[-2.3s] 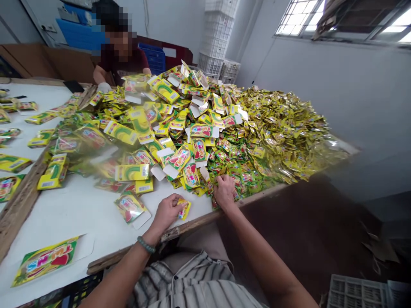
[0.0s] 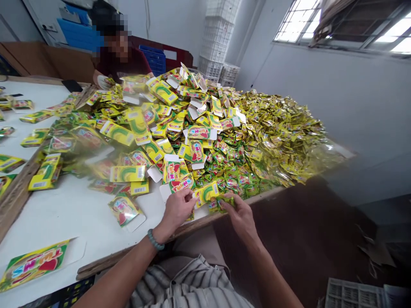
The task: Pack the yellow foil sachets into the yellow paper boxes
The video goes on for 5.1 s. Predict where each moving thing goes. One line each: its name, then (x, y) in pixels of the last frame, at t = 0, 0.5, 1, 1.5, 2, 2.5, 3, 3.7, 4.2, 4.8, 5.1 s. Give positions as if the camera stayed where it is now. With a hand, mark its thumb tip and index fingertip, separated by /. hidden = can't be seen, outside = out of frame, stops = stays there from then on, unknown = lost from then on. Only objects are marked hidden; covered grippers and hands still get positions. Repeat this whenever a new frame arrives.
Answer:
yellow paper box: (206, 194) (157, 196) (136, 222) (145, 229) (139, 230) (116, 236) hidden hidden hidden hidden hidden
yellow paper box: hidden hidden hidden hidden hidden (184, 205) (168, 207) (163, 224) (168, 225) (159, 233) (164, 238)
bunch of yellow foil sachets: (222, 204) (170, 216) (167, 202) (168, 198) (158, 212) hidden hidden hidden hidden hidden hidden
yellow-green foil sachet: hidden hidden hidden hidden hidden hidden hidden (201, 189) (183, 201) hidden hidden
left hand: (197, 196)/(193, 203) (138, 197)/(135, 193) (148, 212)/(150, 202) (155, 219)/(159, 207) (150, 213)/(156, 204) (123, 212)/(123, 207) (152, 205)/(144, 204) (169, 211)/(166, 201) (173, 215)/(171, 205) (169, 220)/(169, 208) (173, 225)/(174, 213)
right hand: (223, 201)/(223, 199) (174, 216)/(170, 216) (165, 203)/(165, 204) (159, 203)/(166, 201) (163, 206)/(159, 207) (155, 223)/(156, 212) (169, 208)/(176, 190) (206, 200)/(199, 193) (191, 197)/(194, 195) (186, 203)/(182, 204) (183, 206)/(177, 209)

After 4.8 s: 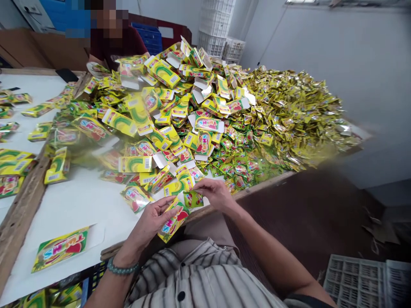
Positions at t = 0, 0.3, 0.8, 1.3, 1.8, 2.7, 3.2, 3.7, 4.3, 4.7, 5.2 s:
yellow paper box: (179, 184) (179, 184) (179, 184) (179, 184) (179, 184) (179, 184) (179, 188) (177, 198) (175, 200) (173, 198) (168, 205)
yellow foil sachet: hidden hidden (204, 185) (191, 200) (184, 197) hidden hidden hidden hidden hidden hidden
right hand: (197, 191)/(192, 192) (193, 194)/(188, 197) (203, 187)/(208, 186) (188, 197)/(192, 197) (182, 197)/(184, 194) (173, 211)/(172, 196) (191, 189)/(196, 180) (185, 199)/(186, 196) (223, 181)/(223, 182) (204, 177)/(204, 181) (201, 181)/(204, 181)

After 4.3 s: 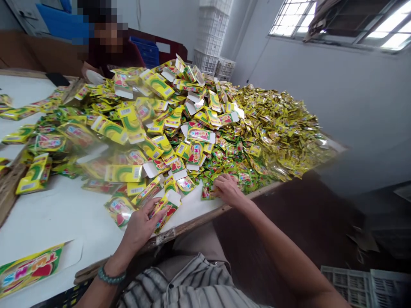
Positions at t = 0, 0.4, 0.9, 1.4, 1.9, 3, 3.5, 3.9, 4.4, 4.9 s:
yellow paper box: (164, 211) (162, 209) (156, 216) (155, 219) (156, 227) (157, 237) (152, 239) hidden hidden hidden
small bunch of yellow foil sachets: hidden (193, 190) (190, 191) (188, 208) (183, 197) (171, 212) hidden hidden hidden hidden
yellow-green foil sachet: (207, 193) (207, 193) (207, 193) (188, 214) (175, 206) hidden hidden hidden hidden hidden
bunch of yellow foil sachets: hidden hidden hidden hidden hidden hidden hidden hidden (226, 190) (202, 197)
yellow foil sachet: hidden hidden hidden hidden hidden hidden hidden hidden (195, 188) (178, 199)
left hand: (169, 208)/(164, 200) (164, 208)/(160, 198) (160, 212)/(156, 201) (161, 212)/(158, 203) (162, 212)/(165, 204) (166, 219)/(171, 213) (163, 226)/(168, 215) unknown
right hand: (214, 190)/(214, 192) (196, 187)/(195, 190) (192, 190)/(195, 190) (186, 212)/(188, 199) (184, 199)/(189, 190) (175, 219)/(166, 200) (160, 225)/(161, 199) (214, 186)/(208, 183) (225, 189)/(221, 187) (198, 199)/(193, 192)

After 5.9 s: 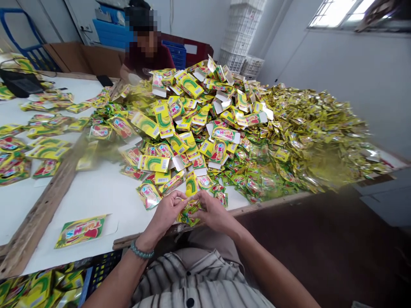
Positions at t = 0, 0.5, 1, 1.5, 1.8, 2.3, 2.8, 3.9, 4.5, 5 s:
yellow paper box: (191, 184) (191, 184) (191, 184) (191, 184) (191, 184) (187, 192) (182, 199) (184, 210) (177, 215) hidden
bunch of yellow foil sachets: (191, 210) (192, 213) (195, 209) (200, 205) (214, 201) (212, 199) (202, 183) (197, 196) hidden hidden
left hand: (193, 198)/(188, 200) (201, 217)/(202, 196) (200, 219)/(200, 190) (198, 208)/(195, 207) (195, 189)/(193, 187) (198, 185)/(190, 176) (182, 193)/(180, 190) (190, 204)/(187, 196) (188, 205)/(187, 198) unknown
right hand: (193, 214)/(194, 202) (196, 211)/(190, 203) (194, 210)/(194, 208) (198, 204)/(200, 198) (212, 197)/(210, 196) (214, 197)/(213, 197) (202, 181)/(201, 178) (197, 197)/(197, 193) (184, 206)/(185, 215) (204, 185)/(210, 177)

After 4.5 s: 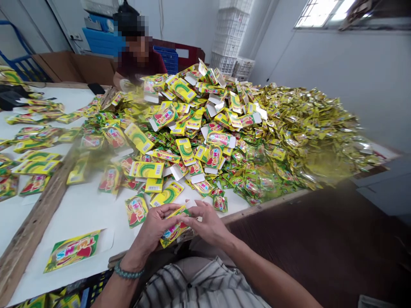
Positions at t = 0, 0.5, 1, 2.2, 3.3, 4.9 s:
yellow paper box: (203, 186) (202, 187) (180, 206) (166, 221) (165, 226) hidden
yellow-green foil sachet: hidden hidden (214, 193) (180, 203) hidden hidden
yellow foil sachet: hidden hidden hidden (193, 187) (185, 204) hidden
right hand: (181, 216)/(183, 225) (202, 191)/(208, 182) (213, 188)/(213, 194) (193, 190)/(191, 186) (200, 201)/(187, 197) (236, 185)/(232, 178)

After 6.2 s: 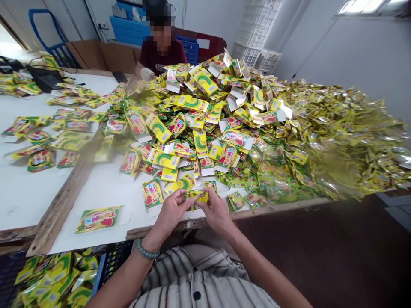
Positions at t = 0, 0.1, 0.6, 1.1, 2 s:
yellow paper box: (180, 185) (180, 185) (180, 185) (180, 185) (178, 205)
bunch of yellow foil sachets: (196, 198) (195, 200) (195, 202) (195, 207) (197, 186)
left hand: (195, 197)/(191, 194) (197, 199)/(191, 195) (192, 197)/(189, 199) (196, 204)/(192, 202) (180, 198)/(179, 189)
right hand: (198, 203)/(199, 193) (197, 204)/(197, 195) (204, 199)/(201, 196) (196, 203)/(196, 203) (199, 184)/(198, 180)

